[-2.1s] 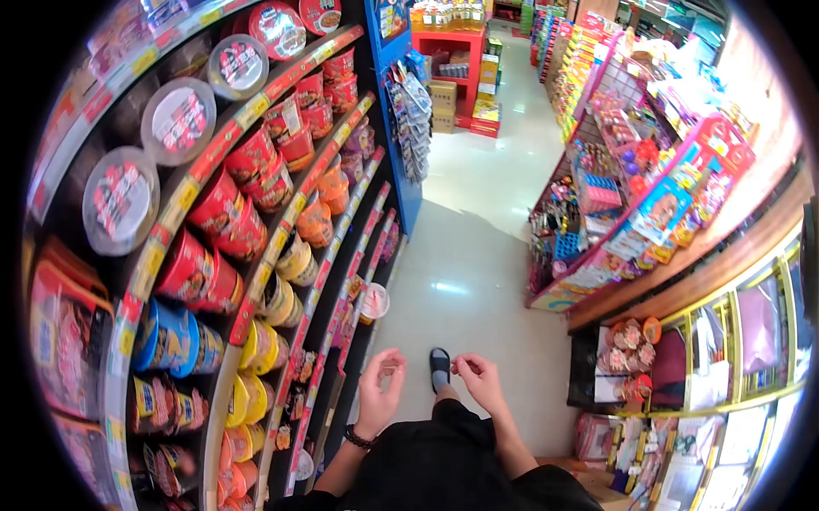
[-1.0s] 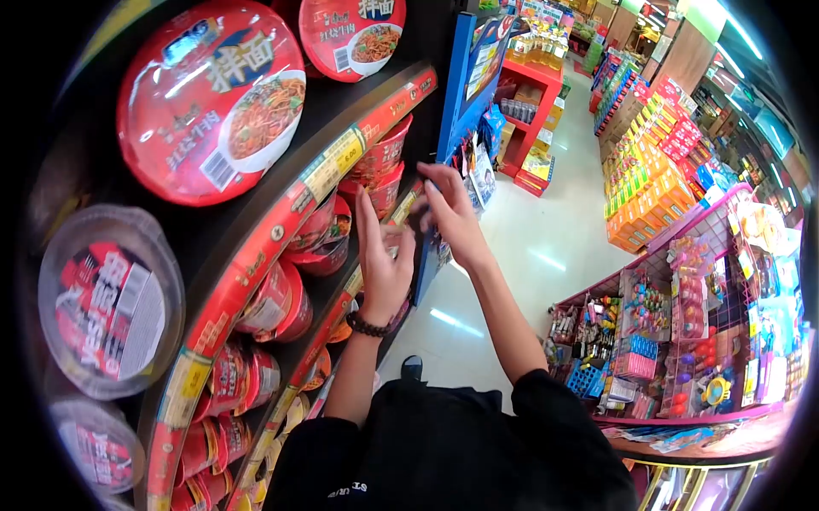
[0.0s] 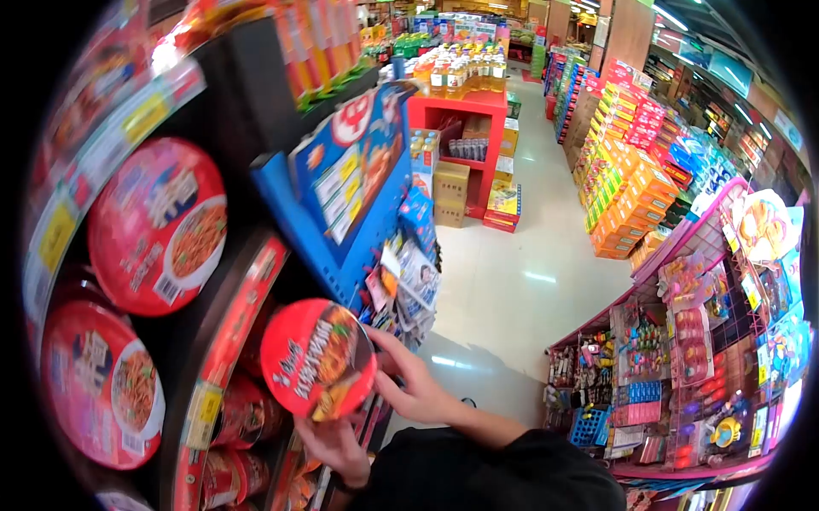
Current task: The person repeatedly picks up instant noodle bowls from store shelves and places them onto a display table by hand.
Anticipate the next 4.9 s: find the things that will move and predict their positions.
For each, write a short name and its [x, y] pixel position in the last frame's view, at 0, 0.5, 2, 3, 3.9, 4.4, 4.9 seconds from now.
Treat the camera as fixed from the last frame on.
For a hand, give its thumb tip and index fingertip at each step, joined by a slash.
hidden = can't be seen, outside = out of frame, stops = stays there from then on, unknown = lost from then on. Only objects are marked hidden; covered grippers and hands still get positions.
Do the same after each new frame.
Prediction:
red instant noodle bowl: [319, 359] [522, 272] [514, 140] [498, 90] [497, 85] stops
left hand: [341, 419]/[296, 398] [516, 307]/[486, 268] [514, 146]/[496, 132] [494, 87]/[486, 82] [493, 83]/[487, 86] [495, 78]/[489, 77] [531, 98]/[534, 100]
right hand: [372, 377]/[363, 325] [550, 301]/[569, 262] [524, 142]/[531, 129] [506, 92]/[510, 89] [496, 85]/[502, 83] [507, 80]/[506, 81] [549, 132]/[548, 133]

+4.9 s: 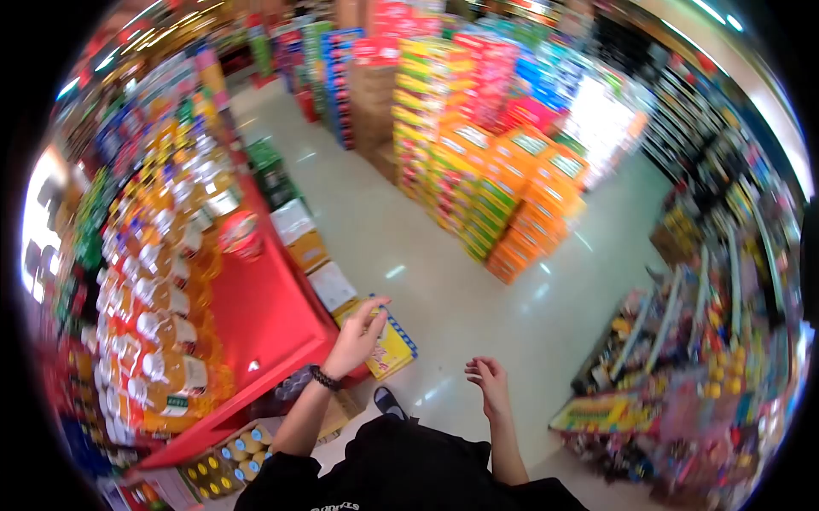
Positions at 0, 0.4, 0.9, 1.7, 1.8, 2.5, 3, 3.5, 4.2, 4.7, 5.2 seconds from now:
left hand: [385, 317]/[388, 305] [585, 447]/[591, 441] outside outside outside unknown
right hand: [479, 363]/[473, 360] [582, 451]/[580, 446] outside outside outside unknown

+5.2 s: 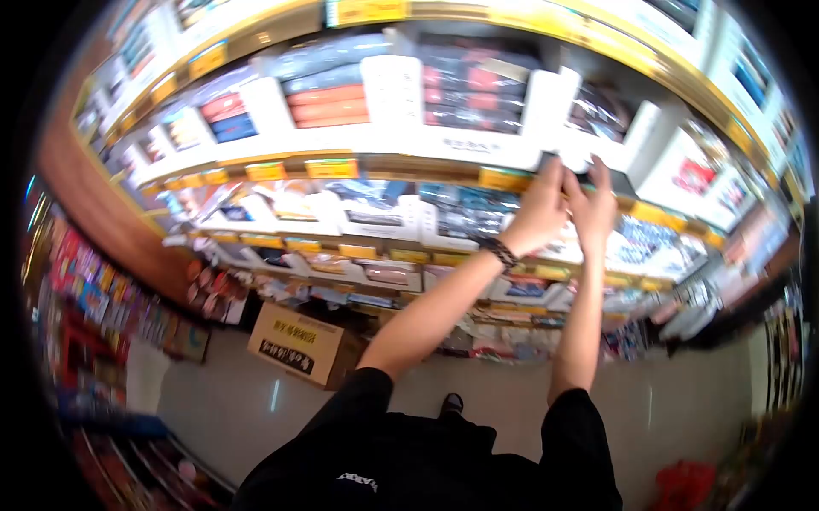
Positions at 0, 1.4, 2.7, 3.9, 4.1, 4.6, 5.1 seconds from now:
small white rounded case: [575, 158] [196, 480] [95, 396] [77, 359] [71, 354] [66, 356] [59, 354]
left hand: [562, 200]/[562, 158] [201, 484]/[191, 482] [94, 398]/[94, 398] [76, 360]/[77, 360] [69, 355]/[69, 355] [66, 354]/[64, 356] [60, 354]/[58, 355]
right hand: [566, 171]/[595, 155] [196, 479]/[193, 474] [95, 393]/[96, 393] [77, 357]/[78, 358] [71, 352]/[73, 353] [66, 354]/[68, 356] [60, 348]/[61, 351]

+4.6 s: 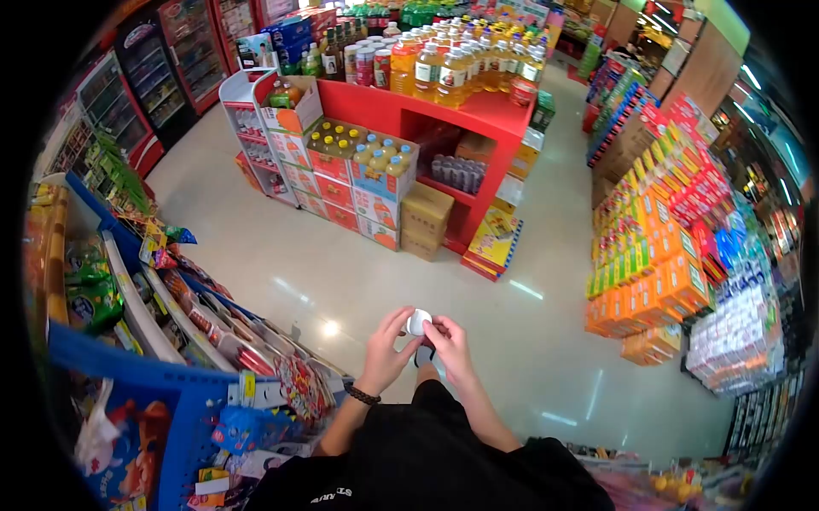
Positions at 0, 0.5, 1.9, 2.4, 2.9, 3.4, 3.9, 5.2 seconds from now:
small white rounded case: [418, 322] [428, 148] hidden hidden hidden hidden hidden hidden
left hand: [422, 338]/[412, 308] [430, 157]/[423, 142] [385, 119]/[384, 120] [427, 161]/[421, 160] [436, 294]/[424, 296] [484, 489]/[475, 495] outside outside
right hand: [426, 322]/[422, 321] [454, 168]/[445, 170] [425, 104]/[421, 107] [430, 131]/[427, 134] [404, 268]/[404, 273] [456, 479]/[452, 484] outside outside/[151, 502]

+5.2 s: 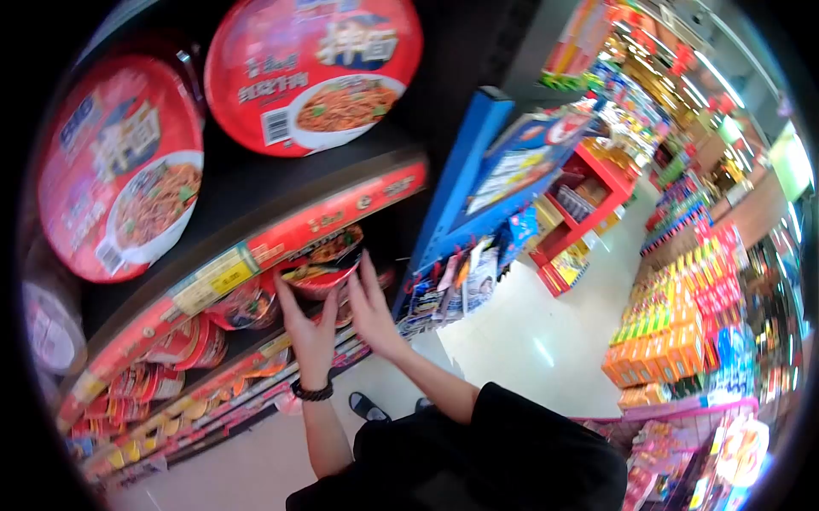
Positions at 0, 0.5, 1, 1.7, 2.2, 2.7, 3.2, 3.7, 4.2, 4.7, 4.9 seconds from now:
red instant noodle bowl: [321, 262] [416, 358] [531, 471] [583, 389] [594, 348] [626, 299] [637, 254] [630, 191] [635, 168] [622, 162] [620, 161]
left hand: [332, 293]/[279, 267] [414, 388]/[340, 342] [505, 471]/[498, 434] [574, 375]/[568, 368] [588, 339]/[583, 333] [624, 301]/[616, 286] [638, 261]/[627, 243] [632, 200]/[622, 181] [637, 174]/[631, 156] [625, 160]/[620, 153] [622, 161]/[617, 152]
right hand: [347, 277]/[360, 246] [433, 406]/[464, 364] [527, 477]/[571, 447] [599, 391]/[602, 380] [613, 350]/[610, 343] [637, 308]/[635, 300] [647, 262]/[644, 256] [638, 202]/[641, 199] [640, 176]/[644, 177] [628, 166]/[629, 168] [625, 164]/[627, 167]

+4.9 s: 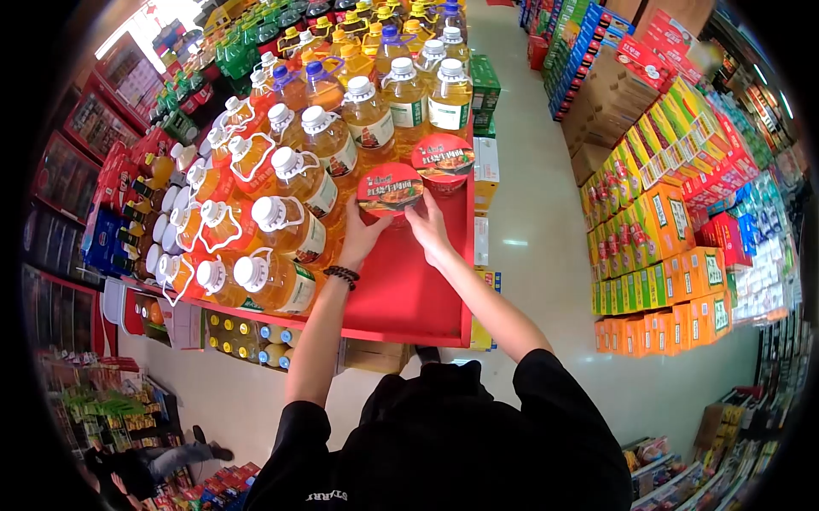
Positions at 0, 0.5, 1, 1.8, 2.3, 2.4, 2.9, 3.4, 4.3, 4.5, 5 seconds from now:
left hand: [389, 216]/[359, 190] [387, 211]/[350, 190] [379, 370]/[373, 357] outside outside outside outside outside unknown
right hand: [405, 206]/[420, 187] [407, 201]/[413, 194] [373, 325]/[365, 327] outside outside outside outside outside unknown

